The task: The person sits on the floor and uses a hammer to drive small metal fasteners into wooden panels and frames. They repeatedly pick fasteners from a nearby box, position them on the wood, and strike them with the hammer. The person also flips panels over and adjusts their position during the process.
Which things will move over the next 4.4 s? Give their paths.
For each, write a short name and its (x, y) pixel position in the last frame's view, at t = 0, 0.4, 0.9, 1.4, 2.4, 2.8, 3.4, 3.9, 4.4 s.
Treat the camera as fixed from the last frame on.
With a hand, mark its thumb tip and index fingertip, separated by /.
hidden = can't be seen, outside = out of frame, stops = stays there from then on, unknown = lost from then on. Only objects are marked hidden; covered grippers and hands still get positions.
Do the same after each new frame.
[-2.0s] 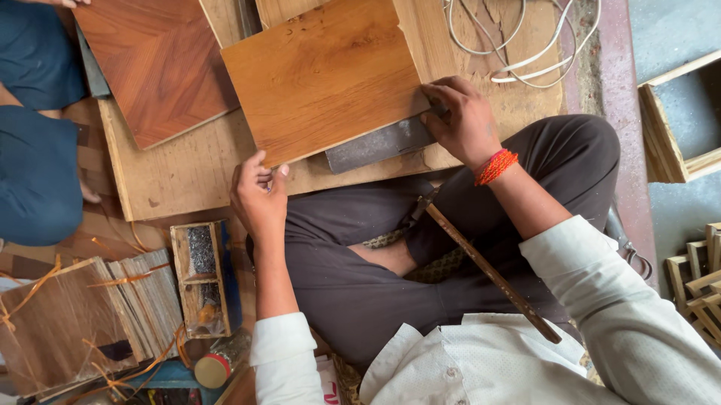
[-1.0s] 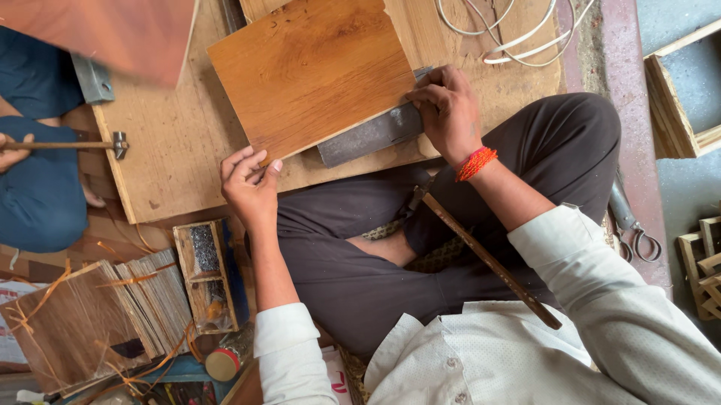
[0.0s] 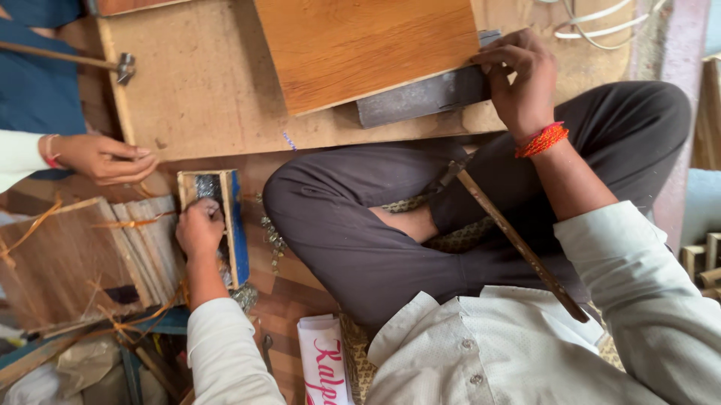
orange-brown laminated wooden panel: (366, 23) (363, 27) (363, 27) (359, 43) (354, 46) (355, 42) (365, 35) (402, 47) (430, 34)
wooden-handled hammer: (516, 241) (516, 241) (522, 227) (560, 141) (524, 137) (528, 131) (515, 137) (495, 121) (459, 126)
left hand: (218, 211)/(216, 204) (215, 211)/(213, 208) (239, 170)/(227, 167) (464, 64)/(456, 59) (435, 69)/(430, 25) (437, 70)/(433, 26) (440, 72)/(443, 26) (326, 108)/(324, 101) (356, 91)/(348, 88)
right hand: (494, 68)/(479, 59) (497, 197)/(491, 166) (517, 238)/(509, 191) (559, 195)/(577, 152) (546, 186)/(551, 150) (543, 183)/(547, 147) (531, 188)/(528, 149) (506, 175)/(508, 134) (475, 178)/(469, 135)

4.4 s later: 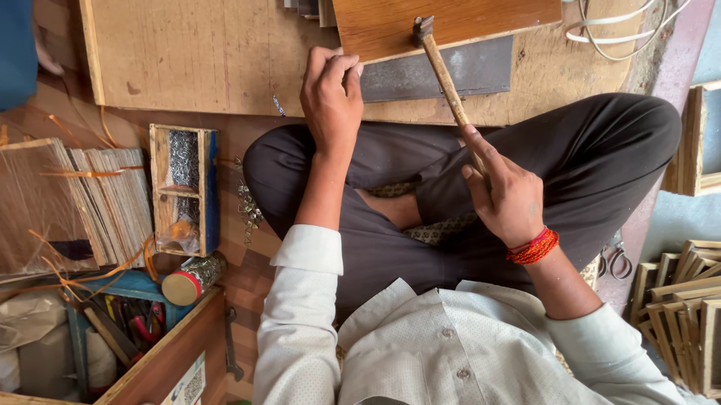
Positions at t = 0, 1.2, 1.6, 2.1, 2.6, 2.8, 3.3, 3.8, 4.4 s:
wooden-handled hammer: (460, 115) (462, 118) (457, 114) (436, 116) (444, 105) (437, 109) (439, 106) (495, 115) (622, 77)
left hand: (358, 62)/(351, 57) (182, 163)/(179, 161) (325, 70)/(324, 65) (374, 60)/(366, 53) (369, 58)/(370, 54) (352, 60)/(354, 38) (353, 61)/(349, 32) (280, 87)/(275, 67) (190, 179)/(186, 170)
right hand: (468, 170)/(470, 125) (469, 169)/(472, 127) (467, 169)/(468, 126) (459, 170)/(454, 131) (473, 165)/(472, 126) (467, 164)/(458, 126) (476, 163)/(469, 128) (511, 168)/(520, 133) (608, 136)/(640, 94)

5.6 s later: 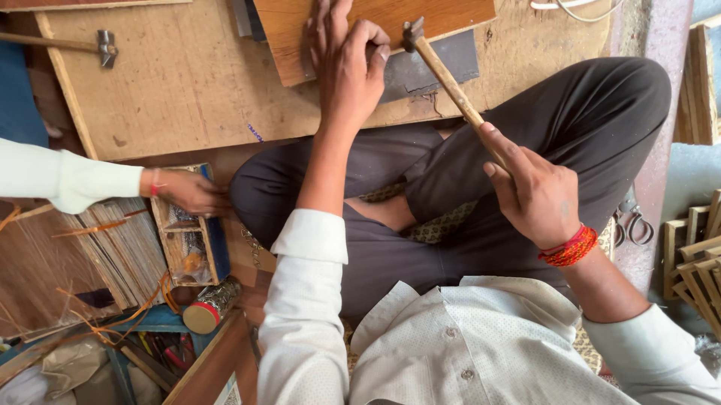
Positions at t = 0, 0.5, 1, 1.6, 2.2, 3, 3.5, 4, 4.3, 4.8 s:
orange-brown laminated wooden panel: (372, 17) (374, 26) (370, 15) (371, 16) outside outside outside outside outside (336, 1)
wooden-handled hammer: (469, 111) (489, 98) (455, 116) (495, 216) (485, 238) stops
left hand: (386, 45)/(377, 43) (375, 48)/(372, 33) (362, 52)/(362, 13) (334, 63)/(307, 29) (225, 48)/(218, 25) (297, 62)/(288, 50) (288, 60)/(280, 52) (175, 166)/(174, 166) (194, 202)/(190, 192) (192, 207)/(187, 206)
right hand: (487, 167)/(486, 125) (493, 156)/(501, 124) (483, 167)/(471, 132) (510, 253)/(502, 210) (512, 43)/outside (460, 33)/outside (437, 44)/(435, 29) (431, 45)/(426, 38) (421, 56)/(425, 35) (423, 49)/(420, 36)

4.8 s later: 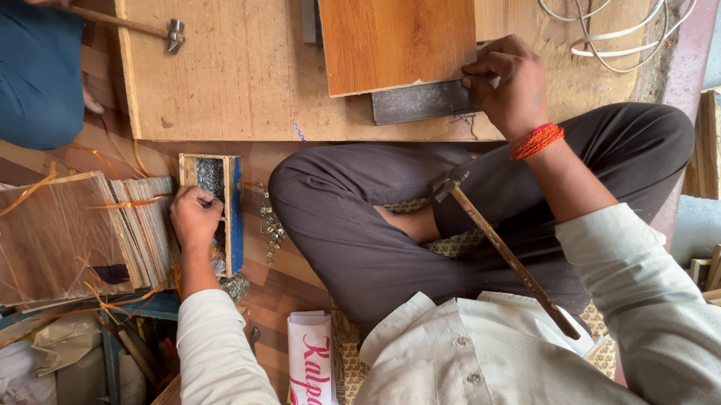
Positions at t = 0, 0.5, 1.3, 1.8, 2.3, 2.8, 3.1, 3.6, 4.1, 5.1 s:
orange-brown laminated wooden panel: (398, 27) (395, 31) (395, 32) (396, 44) (394, 44) (395, 41) (396, 41) (392, 42) (390, 42) (414, 31)
wooden-handled hammer: (510, 258) (510, 258) (510, 258) (537, 160) (524, 132) (515, 134) (515, 133) (517, 128) (500, 129) (526, 134)
left hand: (215, 199)/(211, 198) (259, 125)/(257, 121) (447, 57)/(444, 51) (455, 73)/(450, 66) (455, 74)/(449, 68) (451, 76)/(446, 67) (441, 70)/(450, 43) (440, 70)/(448, 25) (435, 69)/(442, 22) (259, 135)/(256, 125)
right hand: (467, 79)/(467, 67) (461, 83)/(460, 76) (468, 190)/(469, 149) (530, 203)/(552, 148) (518, 175)/(528, 136) (514, 180)/(521, 139) (519, 176)/(524, 139) (518, 174)/(528, 139) (507, 178)/(509, 141) (514, 179)/(538, 138)

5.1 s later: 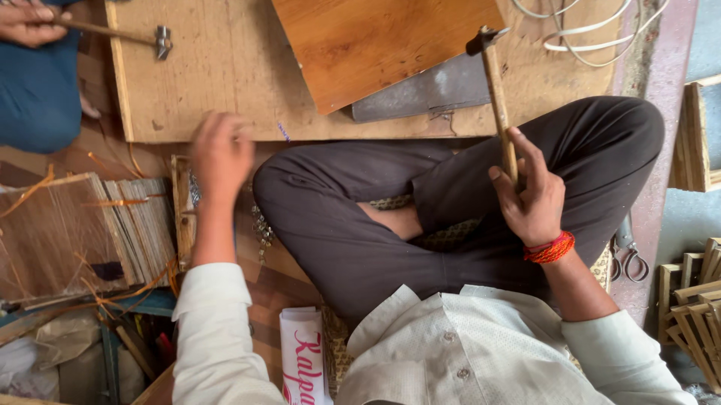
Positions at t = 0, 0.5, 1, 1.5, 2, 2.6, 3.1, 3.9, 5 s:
orange-brown laminated wooden panel: (385, 25) (385, 25) (385, 25) (382, 34) (383, 43) (382, 42) (383, 40) (376, 30) (358, 45)
wooden-handled hammer: (502, 126) (492, 127) (481, 129) (468, 131) (474, 126) (486, 107) (461, 134) (515, 127) (489, 143)
left hand: (245, 134)/(242, 124) (210, 190)/(210, 183) (207, 140)/(203, 132) (409, 71)/(403, 68) (411, 73)/(402, 72) (398, 80)/(404, 54) (395, 78)/(404, 51) (372, 74)/(376, 58) (200, 191)/(199, 190)
right hand: (494, 172)/(516, 130) (489, 169)/(505, 125) (482, 169)/(488, 129) (474, 172)/(473, 129) (475, 174)/(479, 132) (490, 166)/(495, 134) (478, 176)/(471, 139) (498, 173)/(526, 134) (490, 184)/(496, 142)

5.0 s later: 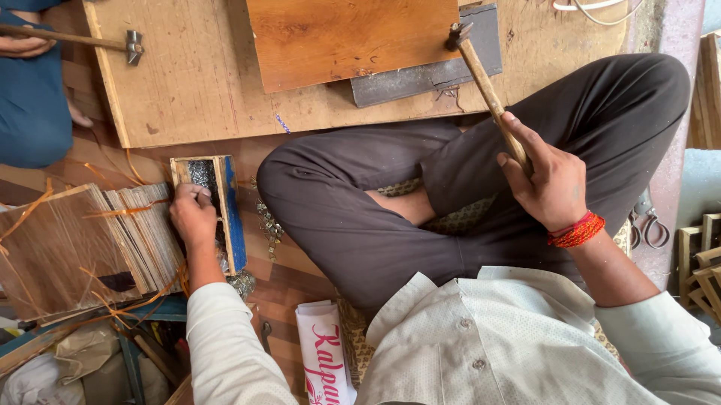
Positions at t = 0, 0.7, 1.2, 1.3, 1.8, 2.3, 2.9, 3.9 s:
orange-brown laminated wooden panel: (353, 23) (349, 18) (334, 26) (331, 22) (333, 21) (332, 14) (335, 21) outside
wooden-handled hammer: (499, 115) (498, 117) (496, 98) (492, 95) (531, 117) (492, 97) (495, 96) (535, 98)
left hand: (202, 192)/(201, 191) (428, 49)/(424, 48) (428, 38)/(417, 33) (428, 37)/(417, 31) (412, 40)/(418, 17) (409, 40)/outside (411, 37)/outside (457, 42)/outside
right hand: (502, 159)/(507, 114) (503, 163)/(508, 117) (502, 141)/(505, 98) (501, 144)/(503, 101) (510, 140)/(517, 109) (505, 140)/(506, 107) (503, 147)/(502, 107) (522, 158)/(553, 116)

